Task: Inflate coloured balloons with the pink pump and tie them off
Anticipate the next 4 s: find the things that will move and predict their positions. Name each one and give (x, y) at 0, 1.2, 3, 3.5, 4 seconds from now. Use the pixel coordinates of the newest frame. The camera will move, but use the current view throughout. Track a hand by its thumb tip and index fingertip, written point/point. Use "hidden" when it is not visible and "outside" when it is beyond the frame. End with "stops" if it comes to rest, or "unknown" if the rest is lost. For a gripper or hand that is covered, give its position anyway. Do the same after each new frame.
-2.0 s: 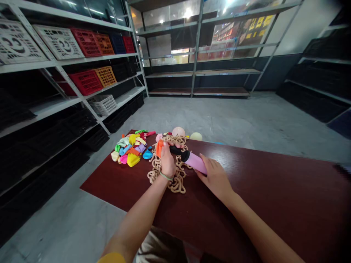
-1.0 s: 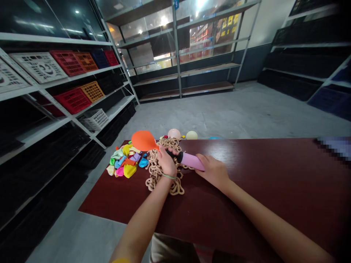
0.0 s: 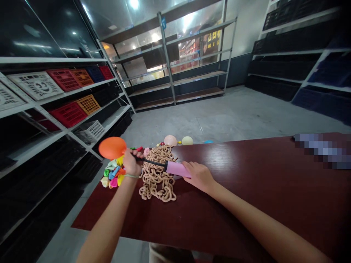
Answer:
orange balloon: (112, 148) (140, 143) (109, 147) (139, 146) hidden
pink hand pump: (174, 168) (184, 162) (175, 167) (180, 164) (181, 162)
left hand: (132, 147)/(130, 153) (159, 148)/(162, 153) (135, 145)/(133, 150) (156, 151)/(158, 157) unknown
right hand: (186, 174)/(183, 165) (191, 168)/(191, 159) (184, 173)/(183, 163) (190, 170)/(189, 160) (188, 168)/(188, 160)

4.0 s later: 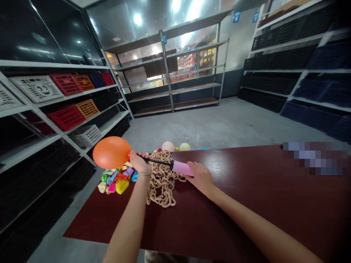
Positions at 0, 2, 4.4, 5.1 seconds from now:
orange balloon: hidden (134, 140) (115, 144) (113, 143)

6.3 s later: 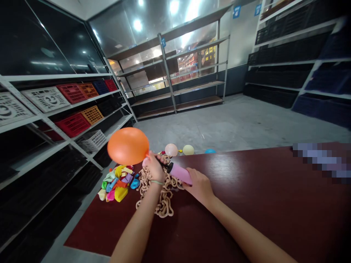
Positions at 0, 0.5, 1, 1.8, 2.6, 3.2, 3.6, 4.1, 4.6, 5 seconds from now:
orange balloon: (128, 146) (91, 148) (126, 138) (122, 140) (104, 139) (131, 139) (113, 156) (96, 144) (123, 151) (97, 180)
left hand: (151, 149)/(154, 155) (126, 140)/(129, 145) (148, 150)/(148, 155) (140, 148)/(141, 153) (136, 146)/(137, 151) (148, 152)/(149, 158) (145, 154)/(147, 159) (128, 147)/(131, 152) (158, 153)/(160, 151) (128, 166)/(133, 168)

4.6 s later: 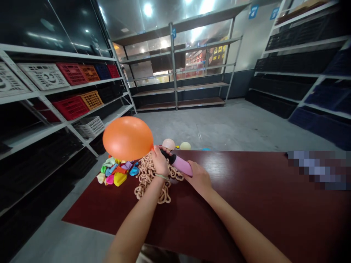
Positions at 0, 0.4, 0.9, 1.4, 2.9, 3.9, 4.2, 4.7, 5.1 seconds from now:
orange balloon: (128, 138) (100, 163) (109, 146) (163, 136) (184, 137) (173, 143) (180, 146) (172, 146) (178, 147)
pink hand pump: (180, 164) (180, 161) (174, 170) (174, 169) (171, 171) stops
short beige cord: hidden hidden hidden hidden hidden hidden (172, 176) (170, 151) (149, 136)
left hand: (162, 144)/(163, 142) (130, 153)/(135, 155) (140, 152)/(145, 160) (163, 160)/(163, 166) (167, 157)/(168, 165) (167, 159)/(166, 163) (166, 159)/(166, 162) (166, 159)/(167, 163) (167, 162)/(168, 163)
right hand: (185, 171)/(187, 163) (184, 170)/(188, 161) (187, 174)/(182, 164) (188, 171)/(184, 162) (178, 154)/(166, 151) (172, 186)/(170, 187) (182, 176)/(180, 176) (167, 144)/(168, 145) (155, 128)/(156, 128)

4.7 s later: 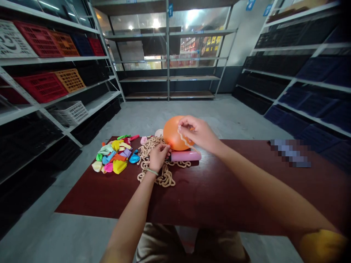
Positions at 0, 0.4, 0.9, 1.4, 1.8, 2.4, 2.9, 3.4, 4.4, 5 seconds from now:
orange balloon: (177, 133) (182, 134) (177, 131) (164, 125) (154, 120) (169, 126) (168, 127) (170, 129) (174, 130) (170, 130)
short beige cord: (183, 135) (158, 120) (168, 141) (166, 139) (160, 138) (165, 141) (166, 142) (172, 141) (168, 143) (167, 141)
left hand: (171, 145)/(170, 149) (171, 148)/(172, 150) (167, 144)/(168, 146) (162, 141)/(163, 144) (158, 140)/(159, 143) (158, 142)/(159, 143) (161, 148)/(164, 142) (171, 147)/(172, 149) (168, 147)/(170, 154) (164, 142)/(166, 147)
right hand: (179, 128)/(180, 129) (165, 111)/(166, 111) (173, 139)/(172, 141) (174, 138)/(173, 139) (167, 137)/(166, 138) (174, 140)/(173, 140) (171, 137)/(168, 137) (175, 135)/(174, 136) (176, 137)/(167, 132) (175, 135)/(172, 138)

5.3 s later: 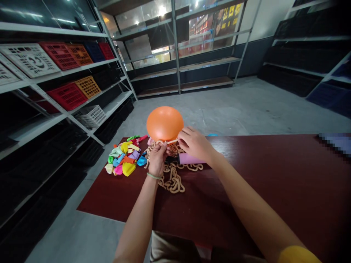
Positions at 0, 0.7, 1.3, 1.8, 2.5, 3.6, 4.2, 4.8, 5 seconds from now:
orange balloon: (165, 124) (172, 127) (169, 126) (169, 129) (173, 128) (169, 127) (193, 99) (202, 136) hidden
short beige cord: (169, 142) (168, 145) (159, 149) (167, 149) (164, 146) (164, 144) (196, 124) hidden hidden
left hand: (167, 143)/(166, 147) (175, 149)/(173, 151) (165, 147)/(165, 147) (168, 151)/(168, 151) (166, 146)/(165, 146) (166, 145)/(165, 143) (164, 144)/(162, 140) (157, 143)/(159, 140) (145, 154)/(146, 151)
right hand: (181, 139)/(180, 143) (177, 145)/(177, 147) (172, 147)/(172, 149) unknown

